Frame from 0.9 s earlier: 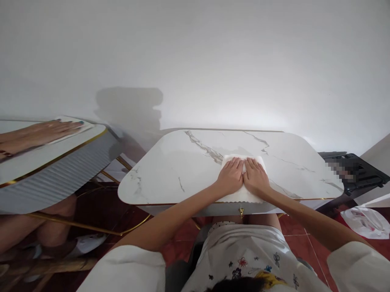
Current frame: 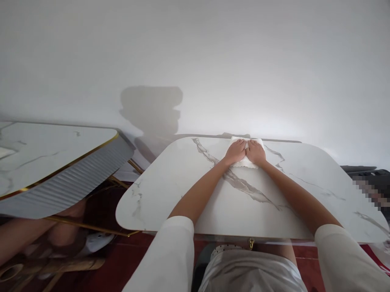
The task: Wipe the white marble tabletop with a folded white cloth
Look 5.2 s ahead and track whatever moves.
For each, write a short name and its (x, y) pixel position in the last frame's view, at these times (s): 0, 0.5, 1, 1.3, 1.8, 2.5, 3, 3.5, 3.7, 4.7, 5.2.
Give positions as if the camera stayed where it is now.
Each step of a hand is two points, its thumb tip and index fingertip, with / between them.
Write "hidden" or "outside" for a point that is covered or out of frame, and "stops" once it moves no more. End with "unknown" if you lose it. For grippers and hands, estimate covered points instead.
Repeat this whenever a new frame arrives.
folded white cloth: (246, 152) (240, 145) (235, 156) (238, 176) (224, 205) (222, 155) (216, 144) (208, 152) (208, 164) (180, 183) (196, 154)
left hand: (244, 148)/(247, 143) (237, 142)/(240, 137) (233, 154)/(234, 145) (236, 172)/(237, 161) (221, 200)/(225, 182) (218, 150)/(223, 147) (213, 141)/(217, 138) (206, 148)/(209, 142) (205, 159)/(210, 152) (177, 176)/(186, 165) (191, 150)/(197, 143)
right hand: (249, 147)/(248, 142) (242, 141)/(241, 136) (237, 151)/(235, 144) (240, 171)/(238, 160) (226, 198)/(226, 180) (222, 151)/(223, 145) (217, 141)/(216, 136) (210, 149)/(208, 141) (209, 160)/(210, 151) (180, 178)/(186, 165) (195, 150)/(199, 142)

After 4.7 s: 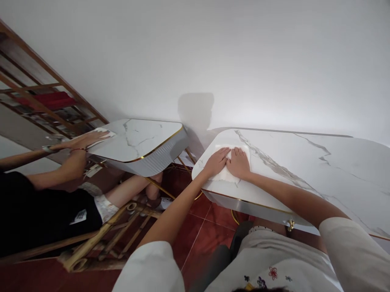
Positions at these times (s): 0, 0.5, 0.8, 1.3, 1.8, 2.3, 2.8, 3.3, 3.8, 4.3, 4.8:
folded white cloth: (229, 163) (238, 143) (235, 137) (227, 144) (219, 166) (206, 169) (213, 148) (225, 135) (236, 136) (227, 148) (213, 167)
left hand: (226, 157)/(232, 150) (234, 138)/(239, 133) (233, 132)/(236, 128) (224, 140)/(229, 135) (216, 161)/(221, 152) (203, 164)/(208, 155) (209, 144)/(213, 138) (223, 131)/(226, 128) (234, 133)/(238, 129) (225, 144)/(229, 138) (211, 163)/(215, 153)
right hand: (229, 159)/(233, 149) (237, 139)/(240, 133) (236, 133)/(237, 128) (226, 140)/(230, 133) (219, 161)/(222, 151) (205, 165)/(209, 154) (213, 143)/(213, 137) (226, 132)/(226, 127) (236, 134)/(239, 128) (226, 145)/(230, 137) (212, 162)/(216, 152)

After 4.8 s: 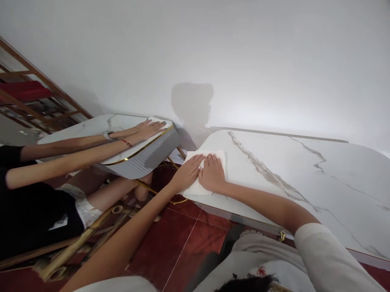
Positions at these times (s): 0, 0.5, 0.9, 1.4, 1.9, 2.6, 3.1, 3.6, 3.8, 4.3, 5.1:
folded white cloth: (202, 173) (218, 176) (229, 149) (237, 136) (243, 144) (216, 185) (240, 177) (240, 145) (241, 138) (254, 140) (241, 174)
left hand: (200, 169)/(206, 158) (215, 171)/(218, 160) (226, 145)/(229, 139) (235, 133)/(238, 129) (241, 141)/(245, 136) (213, 179)/(219, 166) (236, 172)/(239, 160) (238, 140)/(240, 134) (240, 134)/(242, 130) (253, 137)/(256, 131) (239, 170)/(243, 160)
right hand: (201, 169)/(207, 156) (219, 172)/(219, 160) (230, 146)/(228, 138) (238, 133)/(237, 128) (244, 142)/(246, 135) (216, 180)/(219, 166) (241, 173)/(239, 160) (242, 141)/(241, 135) (243, 135)/(242, 130) (256, 137)/(256, 131) (242, 172)/(245, 160)

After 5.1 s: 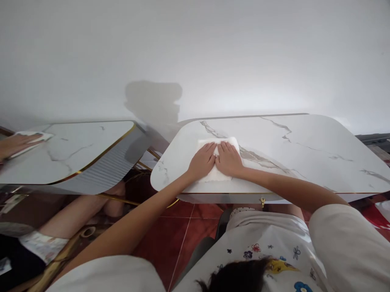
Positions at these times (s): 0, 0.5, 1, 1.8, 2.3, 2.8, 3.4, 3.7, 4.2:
folded white cloth: (217, 159) (233, 172) (237, 138) (241, 125) (248, 130) (238, 152) (256, 162) (254, 141) (247, 124)
left hand: (214, 155)/(217, 145) (230, 167)/(231, 154) (235, 135)/(238, 129) (240, 121)/(243, 116) (245, 127)/(249, 121) (236, 147)/(239, 138) (254, 158)/(252, 147) (252, 137)/(253, 131) (245, 120)/(247, 117)
right hand: (217, 155)/(219, 144) (235, 168)/(232, 154) (239, 136)/(236, 127) (244, 121)/(242, 115) (250, 127)/(248, 120) (240, 147)/(239, 138) (258, 158)/(254, 146) (257, 138)/(253, 129) (249, 120)/(246, 115)

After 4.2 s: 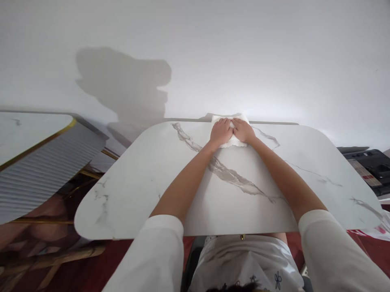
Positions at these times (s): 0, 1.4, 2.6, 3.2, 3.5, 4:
folded white cloth: (232, 131) (233, 166) (246, 143) (251, 130) (256, 136) (256, 154)
left hand: (230, 127)/(233, 124) (231, 162)/(233, 149) (245, 140)/(246, 132) (250, 127)/(251, 122) (255, 133)/(256, 126) (255, 150)/(257, 141)
right hand: (234, 128)/(231, 120) (237, 162)/(235, 149) (250, 140)/(246, 130) unknown

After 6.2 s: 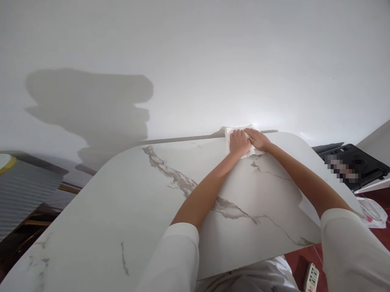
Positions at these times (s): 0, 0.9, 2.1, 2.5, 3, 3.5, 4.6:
folded white cloth: (244, 141) (266, 178) (270, 160) (254, 142) (267, 143) (285, 175) (282, 152)
left hand: (247, 138)/(244, 133) (268, 177)/(264, 161) (272, 158)/(269, 147) (257, 139)/(255, 133) (269, 141)/(268, 133) (288, 173)/(286, 159) (287, 150)/(281, 141)
right hand: (249, 137)/(243, 130) (271, 174)/(264, 160) (274, 156)/(268, 146) (259, 138)/(255, 130) (271, 139)/(267, 132) (292, 173)/(286, 159) (287, 149)/(280, 140)

